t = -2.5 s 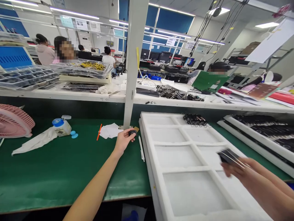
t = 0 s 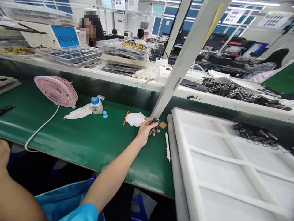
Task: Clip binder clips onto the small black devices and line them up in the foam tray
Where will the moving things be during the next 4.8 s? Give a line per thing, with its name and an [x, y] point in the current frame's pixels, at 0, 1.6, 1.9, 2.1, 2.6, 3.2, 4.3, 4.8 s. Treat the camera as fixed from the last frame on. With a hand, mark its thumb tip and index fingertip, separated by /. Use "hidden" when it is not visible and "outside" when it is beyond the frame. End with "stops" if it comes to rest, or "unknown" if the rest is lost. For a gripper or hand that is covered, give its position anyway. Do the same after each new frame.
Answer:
small black square device: [155, 123] [155, 123] [156, 123] [157, 123] [160, 125] [167, 131] [170, 134] [173, 135]
black binder clip: [153, 130] [153, 130] [153, 130] [154, 130] [157, 131] [163, 136] [166, 139] [168, 140]
black binder clip: hidden hidden hidden hidden [214, 145] [183, 135] [181, 135] [180, 136]
left hand: [160, 122]/[156, 120] [160, 123]/[156, 120] [161, 123]/[157, 121] [161, 123]/[158, 121] [165, 126]/[164, 125] [170, 133]/[170, 127] [175, 136]/[174, 129] [176, 137]/[176, 130]

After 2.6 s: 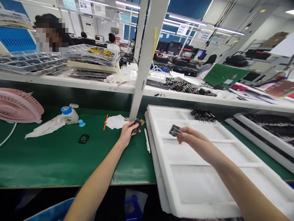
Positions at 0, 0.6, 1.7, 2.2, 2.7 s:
small black square device: [136, 124] [143, 128] [145, 129] [147, 130] [171, 110]
black binder clip: [135, 130] [140, 133] [142, 135] [144, 135] hidden
black binder clip: [175, 131] [154, 128] [153, 129] [153, 130] [178, 115]
left hand: [140, 123]/[140, 123] [145, 129]/[145, 124] [149, 130]/[148, 125] [150, 131]/[149, 126] [141, 121]/[142, 118]
right hand: [183, 132]/[178, 134] [158, 123]/[156, 128] [158, 123]/[154, 120] [157, 124]/[153, 122] [179, 117]/[180, 116]

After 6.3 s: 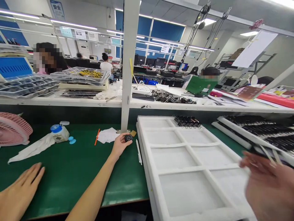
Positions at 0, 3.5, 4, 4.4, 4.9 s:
black binder clip: [258, 153] [125, 145] stops

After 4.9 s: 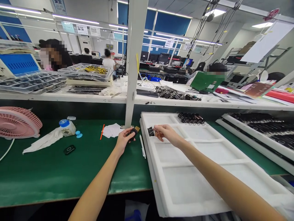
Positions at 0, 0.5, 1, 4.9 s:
small black square device: [133, 132] [141, 137] [141, 138] hidden
black binder clip: [151, 131] [147, 138] [146, 138] hidden
small black square device: [69, 150] [69, 150] [69, 150] [134, 134]
left hand: [135, 132]/[134, 128] [141, 139]/[142, 133] [143, 141]/[144, 136] [138, 135]/[134, 131]
right hand: [153, 127]/[154, 133] [151, 133]/[150, 139] [149, 135]/[148, 140] unknown

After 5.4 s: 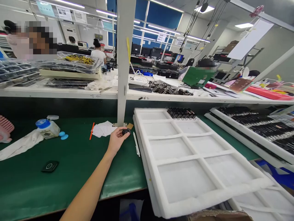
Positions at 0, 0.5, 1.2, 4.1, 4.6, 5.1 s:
small black square device: [125, 131] [127, 131] [131, 135] [126, 133] [128, 134] [132, 136]
black binder clip: hidden hidden [139, 134] [124, 140] [126, 140] [129, 142]
left hand: [130, 133]/[127, 129] [129, 132]/[129, 128] [132, 135]/[132, 131] [128, 133]/[126, 130] [130, 134]/[129, 130] [134, 137]/[134, 132]

